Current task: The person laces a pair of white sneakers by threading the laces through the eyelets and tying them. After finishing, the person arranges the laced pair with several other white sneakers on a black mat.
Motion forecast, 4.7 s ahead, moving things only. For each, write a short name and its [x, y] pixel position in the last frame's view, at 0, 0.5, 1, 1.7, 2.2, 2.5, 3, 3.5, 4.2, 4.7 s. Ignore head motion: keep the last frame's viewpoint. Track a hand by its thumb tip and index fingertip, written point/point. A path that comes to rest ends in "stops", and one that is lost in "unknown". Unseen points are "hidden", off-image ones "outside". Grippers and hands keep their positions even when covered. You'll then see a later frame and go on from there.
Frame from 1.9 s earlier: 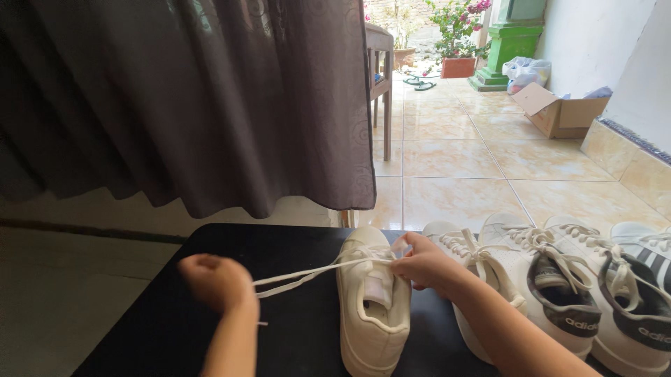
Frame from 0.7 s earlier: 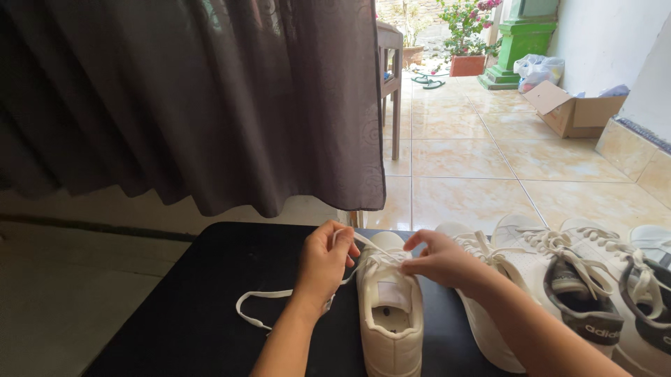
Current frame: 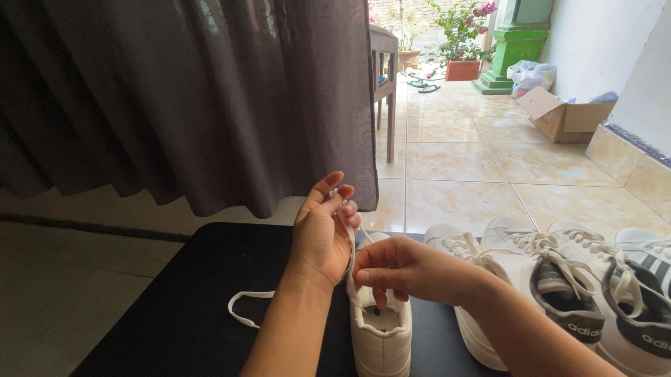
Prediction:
plain white sneaker: [381, 309] [381, 309] [384, 303] [383, 301] [381, 301] [377, 302] [372, 297] [369, 293] [370, 292] [380, 292]
white shoelace: [351, 251] [350, 257] [379, 260] [365, 265] [362, 259] [368, 257] [364, 246] [363, 247] [365, 247] [332, 240]
left hand: [337, 192]/[340, 174] [318, 192]/[317, 176] [366, 279]/[356, 266] [368, 269]/[367, 270] [370, 268]/[364, 268] [365, 262]/[359, 266] [351, 255]/[347, 261] [349, 254]/[343, 257] [350, 264]/[355, 251] [352, 230]/[363, 248]
right hand: [358, 278]/[352, 285] [365, 287]/[353, 289] [423, 187]/[414, 186] [367, 248]/[365, 242] [371, 258]/[369, 257] [383, 245]/[380, 244] [390, 221]/[382, 229] [384, 257]/[388, 261] [381, 257]/[386, 266] [368, 194]/[365, 217]

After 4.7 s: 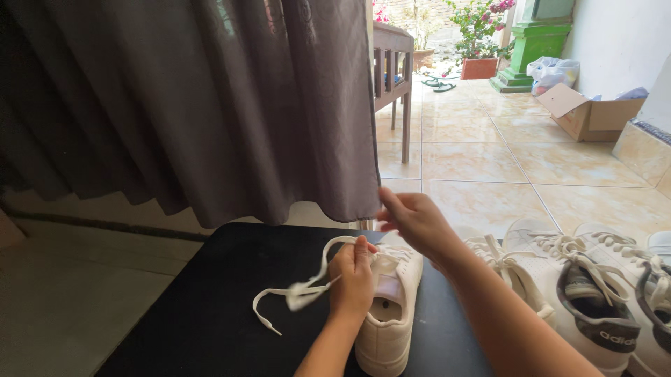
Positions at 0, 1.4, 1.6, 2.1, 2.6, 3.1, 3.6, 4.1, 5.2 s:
plain white sneaker: [389, 301] [389, 300] [389, 300] [389, 300] [389, 300] [396, 304] [394, 304] [394, 306] [397, 315]
white shoelace: [341, 246] [385, 256] [388, 257] [397, 260] [426, 260] [400, 255] [401, 259] [401, 258] [402, 272]
left hand: [361, 237]/[373, 255] [296, 249]/[305, 250] [295, 250]/[293, 249] [476, 232]/[478, 243] [396, 243]/[388, 244] [408, 281]/[396, 266] [409, 285]/[405, 267] [398, 271]/[400, 272] [396, 280]/[396, 272]
right hand: [377, 200]/[374, 224] [546, 168]/[527, 169] [552, 182]/[527, 190] [531, 179]/[506, 186] [570, 154]/[564, 151] [423, 255]/[416, 253] [419, 266]/[420, 265] [415, 272]/[410, 261] [408, 306]/[404, 272]

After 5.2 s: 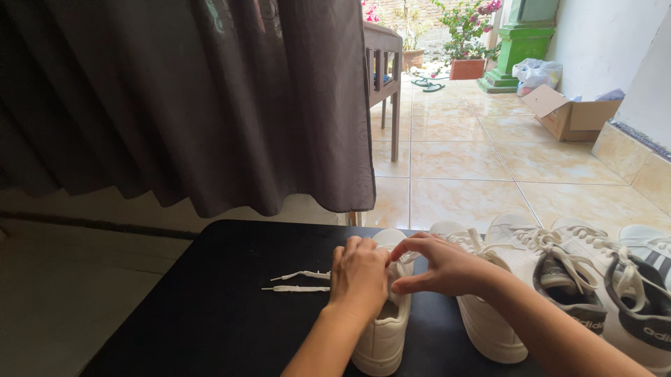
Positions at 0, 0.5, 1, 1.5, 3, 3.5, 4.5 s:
plain white sneaker: [385, 301] [380, 299] [377, 297] [377, 297] [373, 298] [368, 292] [355, 285]
white shoelace: [390, 260] [368, 251] [374, 247] [364, 242] [365, 264] [359, 235] [360, 242]
left hand: [385, 268]/[385, 260] [313, 229]/[317, 240] [369, 201]/[370, 183] [339, 229]/[332, 214] [362, 264]/[356, 265] [351, 250]/[346, 253] [333, 249]/[330, 252]
right hand: [396, 291]/[392, 260] [398, 291]/[395, 259] [373, 268]/[370, 264] [406, 242]/[394, 252] [364, 255]/[365, 256] [359, 260]/[365, 254] [406, 206]/[397, 205]

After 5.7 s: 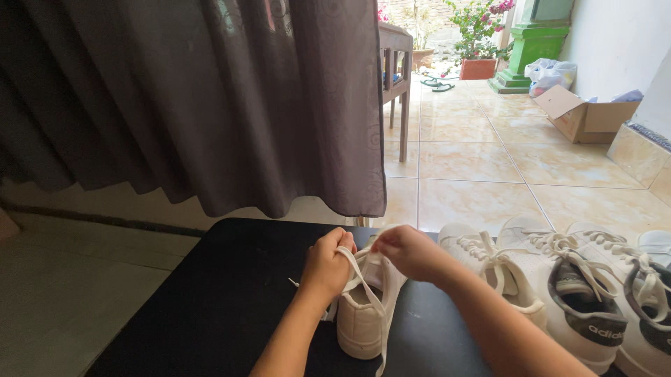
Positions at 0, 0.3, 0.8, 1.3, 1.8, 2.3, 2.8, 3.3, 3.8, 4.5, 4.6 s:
white shoelace: [356, 264] [373, 273] [369, 268] [364, 257] [389, 246] [391, 236] [398, 243] [394, 243] stops
left hand: [353, 233]/[353, 252] [367, 266]/[365, 255] [361, 271]/[363, 257] [311, 241]/[323, 247] [328, 237]/[317, 228] [347, 195]/[370, 202] [400, 277]/[386, 265] [393, 271]/[395, 261] [396, 270]/[400, 263] [382, 245]/[377, 248] [377, 240]/[373, 245]
right hand: [376, 244]/[371, 250] [374, 262]/[383, 266] [364, 266]/[377, 259] [419, 216]/[420, 229] [464, 188]/[445, 199] [442, 264]/[433, 276] [413, 236]/[412, 242] [409, 246]/[412, 242] [408, 248]/[412, 246] [393, 257]/[397, 238] [383, 271]/[390, 237]

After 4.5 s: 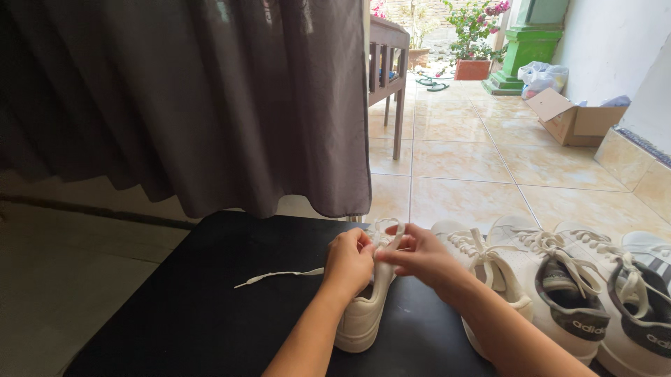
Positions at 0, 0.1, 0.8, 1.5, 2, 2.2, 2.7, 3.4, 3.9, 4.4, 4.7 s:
plain white sneaker: [367, 287] [367, 287] [374, 289] [370, 297] [370, 297] [370, 297] [363, 295] [367, 303] [367, 304] [359, 301] [358, 294]
white shoelace: [382, 237] [380, 240] [359, 264] [356, 258] [373, 254] [377, 263] [364, 263] [354, 269] [358, 271] [350, 265] [350, 261]
left hand: [372, 244]/[367, 247] [366, 239]/[363, 244] [339, 229]/[334, 233] [348, 214]/[354, 194] [360, 205]/[383, 189] [366, 213]/[370, 210] [348, 262]/[348, 265] [356, 264]/[355, 262] [360, 269]/[357, 266] [345, 257]/[338, 257] [343, 250]/[333, 254]
right hand: [382, 256]/[387, 237] [372, 270]/[379, 236] [387, 268]/[384, 250] [376, 260]/[369, 266] [368, 233]/[364, 239] [388, 213]/[388, 220] [387, 233]/[380, 229] [354, 247]/[354, 249] [358, 255]/[361, 258] [361, 261]/[368, 256] [359, 245]/[361, 249]

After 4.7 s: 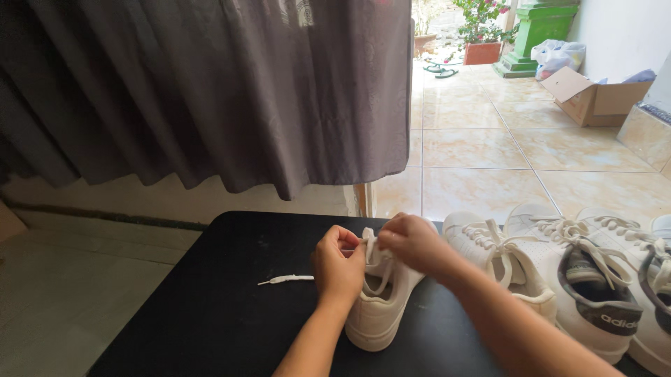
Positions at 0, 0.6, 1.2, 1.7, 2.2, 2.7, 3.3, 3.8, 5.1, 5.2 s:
plain white sneaker: [383, 285] [376, 273] stops
white shoelace: [372, 251] [381, 235] [371, 236] [370, 235] [381, 228] [387, 221] [373, 243] [397, 210] [387, 232] [387, 231]
left hand: [365, 240]/[355, 245] [358, 237]/[355, 226] [359, 244]/[363, 233] [364, 245]/[363, 238] [361, 241]/[357, 242] [389, 238]/[374, 223] [331, 195]/[358, 208] [393, 226]/[378, 193] [392, 257]/[386, 255] [395, 256]/[389, 252]
right hand: [382, 236]/[383, 240] [406, 214]/[407, 217] [384, 250]/[385, 250] [372, 237]/[375, 241] [426, 179]/[418, 193] [418, 170]/[411, 170] [383, 200]/[377, 203] [418, 187]/[406, 180] [396, 234]/[401, 238] [395, 237]/[399, 239]

